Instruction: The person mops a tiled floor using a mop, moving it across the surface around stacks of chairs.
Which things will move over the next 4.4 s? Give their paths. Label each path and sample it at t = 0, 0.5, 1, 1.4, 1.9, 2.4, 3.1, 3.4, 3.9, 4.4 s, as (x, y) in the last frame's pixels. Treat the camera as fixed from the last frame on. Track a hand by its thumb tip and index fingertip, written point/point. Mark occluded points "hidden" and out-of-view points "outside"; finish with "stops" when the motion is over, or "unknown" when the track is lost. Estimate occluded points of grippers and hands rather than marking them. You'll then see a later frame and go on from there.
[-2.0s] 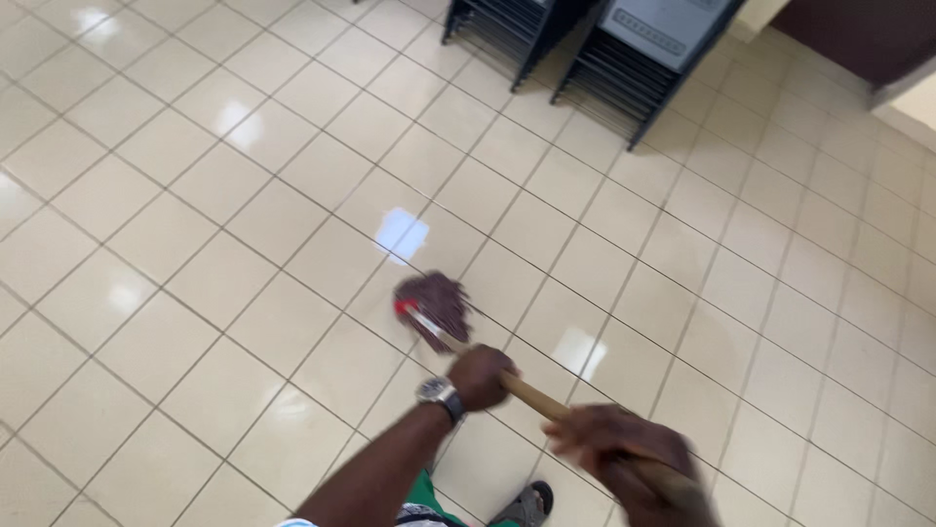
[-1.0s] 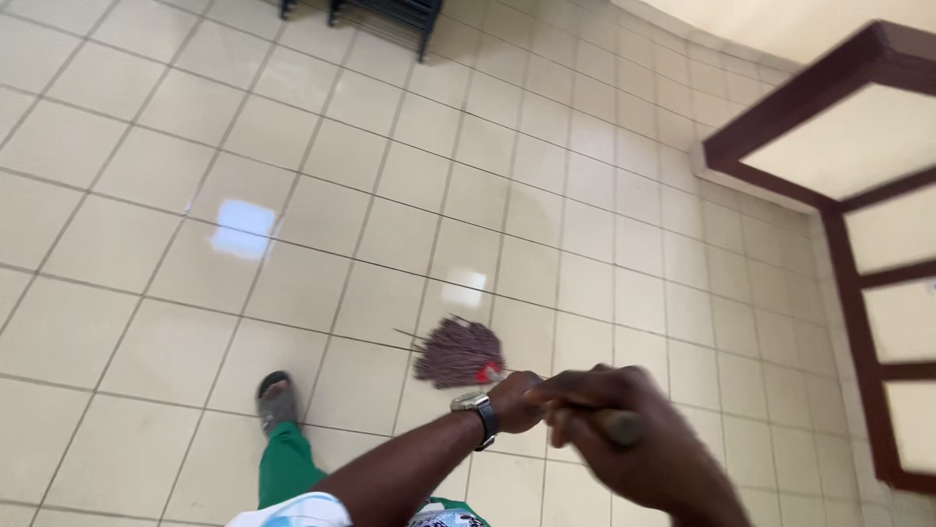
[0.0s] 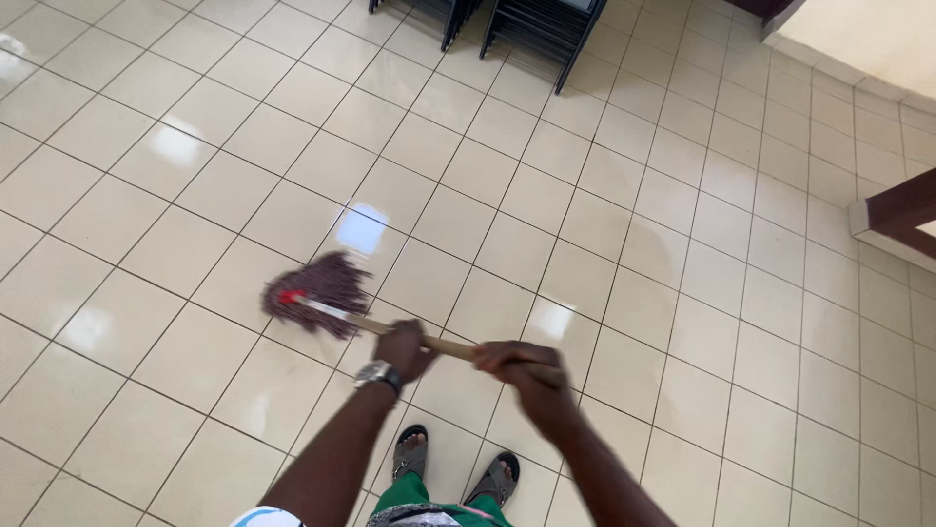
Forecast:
string mop with wooden handle: (373, 326) (428, 371) (646, 494) (610, 470) (377, 322) (372, 330) (570, 459) (493, 398) (285, 285) (472, 408)
left hand: (436, 353)/(419, 345) (487, 391)/(481, 392) outside (692, 517)/(674, 520) (446, 351)/(442, 355) (451, 344)/(439, 351) (657, 498)/(643, 500) (577, 433)/(562, 435) (368, 302)/(346, 290) (556, 416)/(532, 415)
right hand: (498, 367)/(488, 372) (603, 433)/(595, 438) outside outside (570, 365)/(564, 340) (524, 380)/(511, 380) outside (790, 492)/(770, 476) (374, 315)/(360, 307) (636, 466)/(623, 472)

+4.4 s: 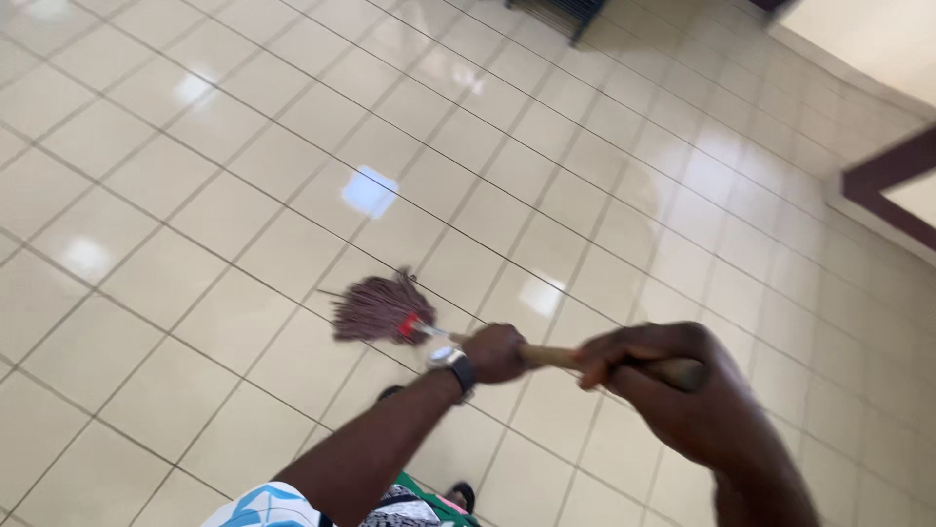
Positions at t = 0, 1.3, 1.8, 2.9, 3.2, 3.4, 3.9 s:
string mop with wooden handle: (455, 338) (335, 285) (360, 317) (483, 404) (339, 320) (307, 313) (496, 443)
left hand: (540, 366)/(517, 365) (404, 316)/(399, 316) (441, 341)/(427, 341) (558, 439)/(547, 444) (395, 344)/(394, 342) (362, 334)/(358, 330) (600, 467)/(603, 472)
right hand: (601, 369)/(588, 375) (451, 358)/(441, 363) (478, 368)/(458, 356) outside (449, 399)/(430, 396) (397, 379)/(391, 384) outside

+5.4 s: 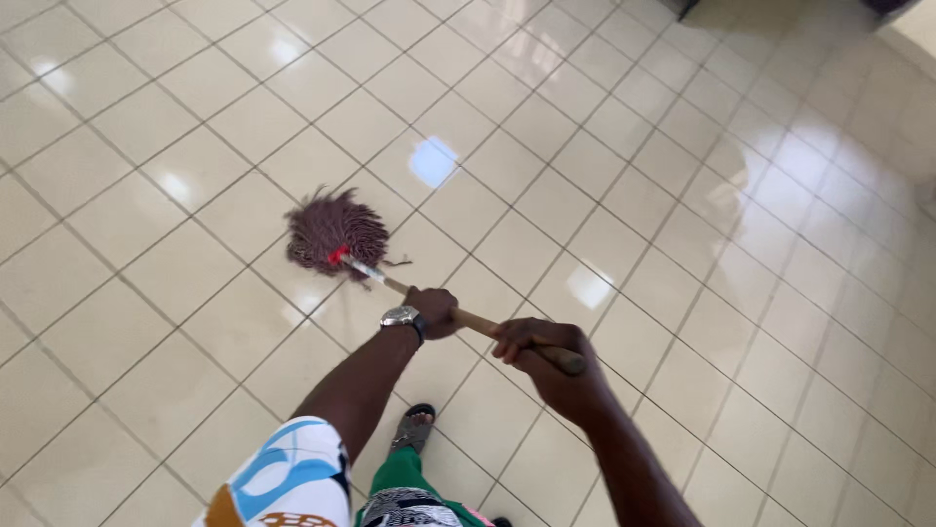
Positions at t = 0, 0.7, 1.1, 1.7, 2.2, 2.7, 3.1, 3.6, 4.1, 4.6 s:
string mop with wooden handle: (396, 287) (678, 510) (624, 450) (402, 291) (541, 397) (721, 477) (563, 365) (390, 251) (515, 369) (647, 432)
left hand: (459, 325)/(447, 320) outside (685, 478)/(674, 471) (437, 326)/(424, 320) (638, 419)/(611, 413) (752, 487)/(738, 487) (616, 391)/(607, 396) (443, 284)/(434, 266) (600, 388)/(575, 388) (694, 451)/(699, 442)
right hand: (518, 353)/(513, 363) outside outside/(822, 496) (454, 382)/(452, 375) (710, 418)/(703, 441) (771, 448)/(742, 433) (728, 410)/(708, 406) (465, 300)/(454, 298) (685, 407)/(668, 411) (704, 455)/(691, 455)

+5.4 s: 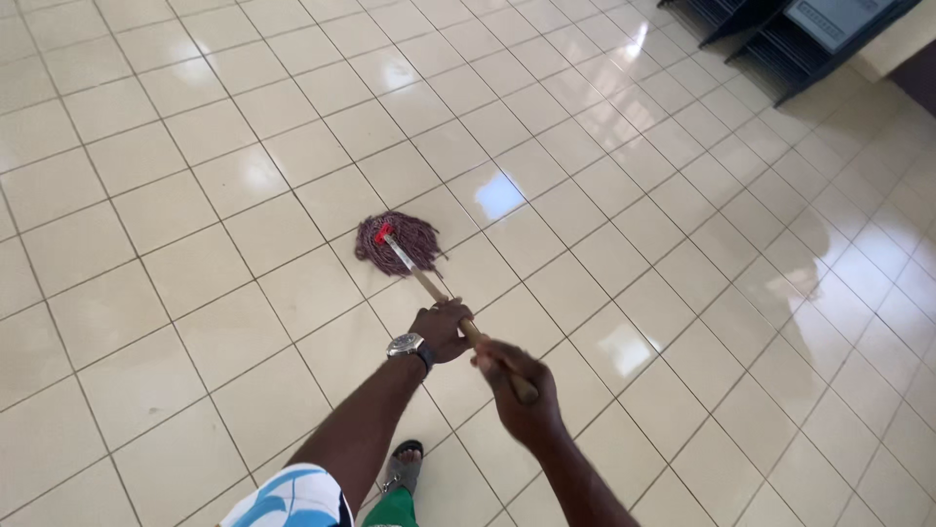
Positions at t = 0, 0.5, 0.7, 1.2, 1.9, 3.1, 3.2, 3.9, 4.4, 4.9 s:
string mop with wooden handle: (429, 285) (473, 350) (569, 455) outside (431, 307) (566, 449) (553, 424) (421, 255) (568, 491) outside
left hand: (475, 337)/(463, 318) (543, 376)/(531, 349) (646, 508)/(635, 469) outside (488, 359)/(466, 353) (613, 490)/(602, 499) (599, 466)/(587, 473) (463, 307)/(456, 275) outside/(615, 526) outside
right hand: (483, 358)/(478, 343) (580, 350)/(569, 355) (702, 462)/(686, 476) outside (507, 404)/(493, 395) outside outside (499, 301)/(488, 311) outside outside

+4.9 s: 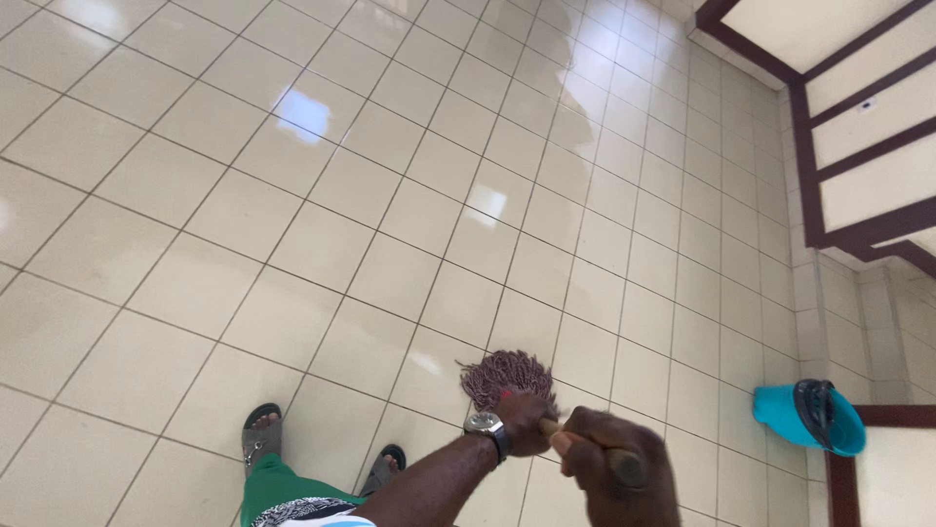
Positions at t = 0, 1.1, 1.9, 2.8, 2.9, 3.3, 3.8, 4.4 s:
string mop with wooden handle: (515, 400) (218, 252) (528, 427) (173, 269) (183, 269) (348, 336) (350, 349) (149, 285)
left hand: (556, 439)/(545, 441) (321, 270)/(309, 256) (573, 461)/(564, 465) (273, 291)/(253, 271) (285, 289)/(273, 276) (462, 351)/(440, 351) (447, 356)/(435, 368) (262, 300)/(248, 302)
right hand: (563, 436)/(572, 459) (296, 252)/(296, 260) (555, 454)/(568, 474) (256, 313)/(253, 313) (267, 298)/(263, 300) (475, 329)/(500, 348) (426, 381)/(473, 392) (281, 295)/(265, 301)

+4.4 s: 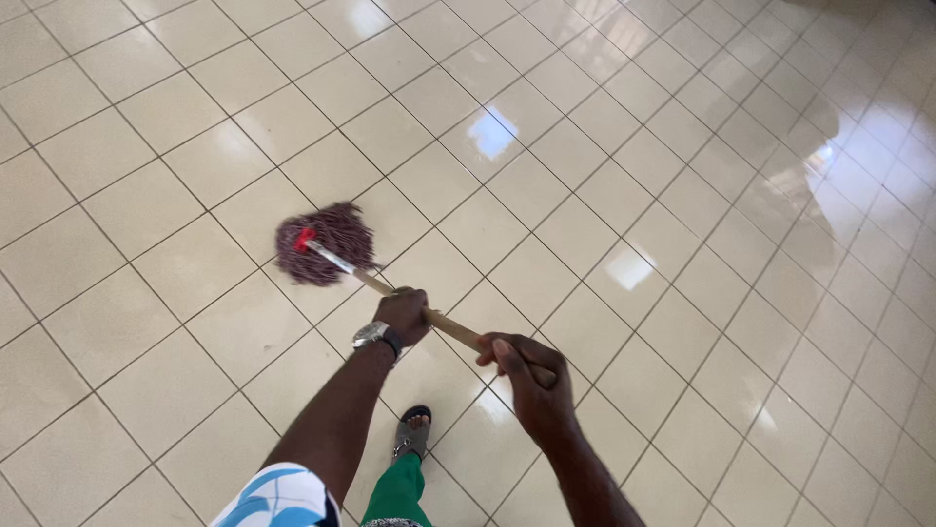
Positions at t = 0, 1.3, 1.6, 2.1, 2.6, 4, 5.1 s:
string mop with wooden handle: (371, 283) outside (570, 449) (392, 310) (620, 491) (380, 300) (494, 445)
left hand: (435, 313)/(422, 312) outside (635, 491)/(618, 489) (440, 345)/(435, 339) (670, 526)/(659, 523) (431, 336)/(409, 327) (572, 488)/(556, 485)
right hand: (499, 341)/(479, 340) outside outside (503, 390)/(492, 402) outside (462, 382)/(450, 379) outside

